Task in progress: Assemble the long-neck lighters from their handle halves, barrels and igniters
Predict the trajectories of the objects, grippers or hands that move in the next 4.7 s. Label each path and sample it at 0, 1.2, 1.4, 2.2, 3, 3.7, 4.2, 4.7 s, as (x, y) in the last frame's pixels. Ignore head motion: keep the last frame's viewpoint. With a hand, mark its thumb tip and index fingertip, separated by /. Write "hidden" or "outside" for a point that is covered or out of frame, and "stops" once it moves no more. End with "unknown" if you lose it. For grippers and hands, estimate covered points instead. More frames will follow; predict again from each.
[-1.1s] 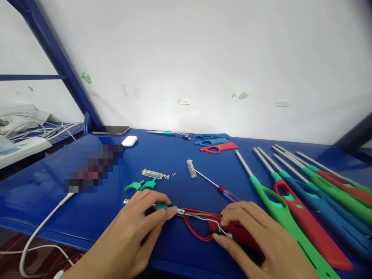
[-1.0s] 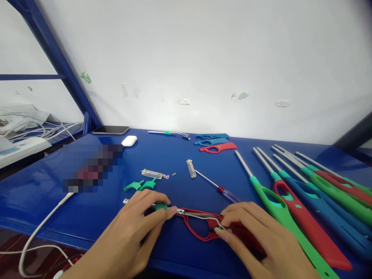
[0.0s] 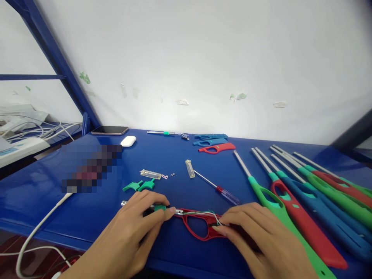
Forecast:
red lighter handle half with metal barrel: (202, 223) (202, 223) (202, 222) (209, 228) stops
green plastic trigger: (148, 184) (150, 182) (166, 193) (204, 226) (205, 228) stops
left hand: (160, 215)/(174, 217) (148, 181)/(148, 182) (155, 191)/(166, 189) (188, 215)/(205, 219) (184, 213)/(199, 223) (187, 216)/(201, 225) (191, 219)/(206, 226) (190, 213)/(205, 221)
right hand: (222, 222)/(222, 229) (223, 227)/(218, 226) (227, 224)/(215, 224) (228, 228)/(222, 229) (223, 231)/(219, 235) (224, 228)/(224, 237) (223, 231)/(222, 236) (224, 231)/(218, 233)

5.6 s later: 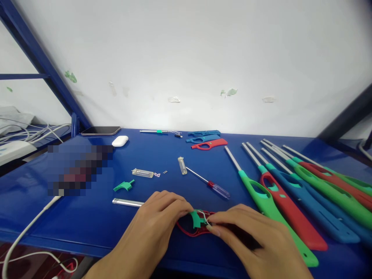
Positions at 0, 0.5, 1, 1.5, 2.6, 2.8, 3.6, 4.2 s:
left hand: (178, 208)/(195, 215) (176, 208)/(196, 213) (177, 209)/(197, 208) (176, 209)/(196, 206) (174, 208)/(197, 206) (174, 207)/(197, 206) (177, 210)/(198, 207) (176, 216)/(198, 217)
right hand: (212, 223)/(207, 223) (214, 223)/(208, 226) (214, 222)/(210, 226) (215, 223)/(208, 225) (217, 213)/(206, 212) (216, 212)/(203, 217) (213, 208)/(205, 209) (213, 223)/(212, 230)

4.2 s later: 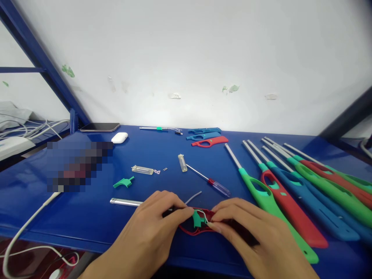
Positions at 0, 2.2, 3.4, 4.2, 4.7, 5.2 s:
clear plastic fuel tank: (183, 163) (183, 163) (183, 163) (177, 158) (219, 170) (220, 174)
left hand: (176, 213)/(198, 214) (129, 200)/(125, 142) (117, 178)/(128, 172) (135, 168)/(144, 172) (150, 171)/(158, 171) (150, 170)/(156, 176)
right hand: (213, 220)/(212, 227) (217, 218)/(224, 184) (189, 162)/(189, 161) (177, 161)/(179, 152) (212, 174)/(216, 180) unknown

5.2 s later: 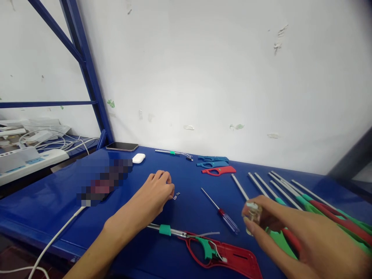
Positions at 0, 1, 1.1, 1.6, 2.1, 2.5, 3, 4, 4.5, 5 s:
clear plastic fuel tank: (232, 203) (234, 210) (227, 211) (225, 210) (228, 204) (228, 202) (216, 202) (239, 210) (241, 239) (239, 238)
small metal valve lever: (174, 197) (176, 194) (184, 191) (206, 196) (208, 197) (208, 197) (204, 203) (222, 206) (227, 237) (225, 235)
left hand: (166, 192)/(171, 199) (172, 196)/(172, 203) (183, 190)/(182, 197) (203, 192)/(209, 194) (207, 192)/(207, 197) (210, 193)/(212, 198) (211, 201)/(182, 199) (213, 208)/(210, 205) (212, 231)/(216, 246) (210, 230)/(215, 244)

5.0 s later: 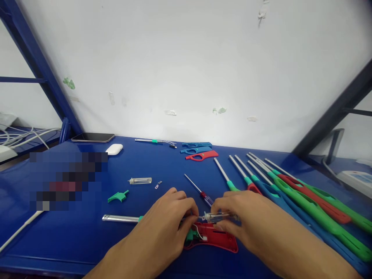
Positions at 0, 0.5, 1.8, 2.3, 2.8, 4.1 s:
right hand: (221, 219)/(217, 222) (220, 219)/(215, 223) (219, 220)/(212, 222) (216, 220)/(212, 223) (218, 219)/(212, 217) (218, 221)/(213, 226)

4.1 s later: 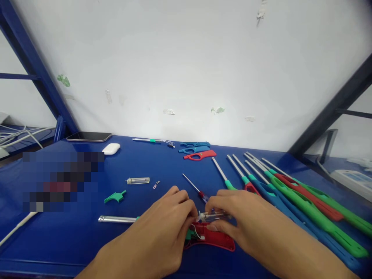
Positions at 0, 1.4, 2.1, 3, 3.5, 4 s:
clear plastic fuel tank: (213, 216) (210, 222) (210, 226) (208, 227) stops
small metal valve lever: (200, 216) (199, 221) (200, 225) stops
left hand: (183, 217)/(197, 231) (190, 223)/(197, 239) (188, 223)/(195, 232) (178, 225)/(186, 233) (180, 226)/(187, 238) (181, 236)/(188, 245)
right hand: (216, 220)/(211, 224) (223, 222)/(206, 218) (221, 225)/(202, 221) (222, 229)/(203, 225) (223, 229)/(205, 227) (223, 233)/(208, 232)

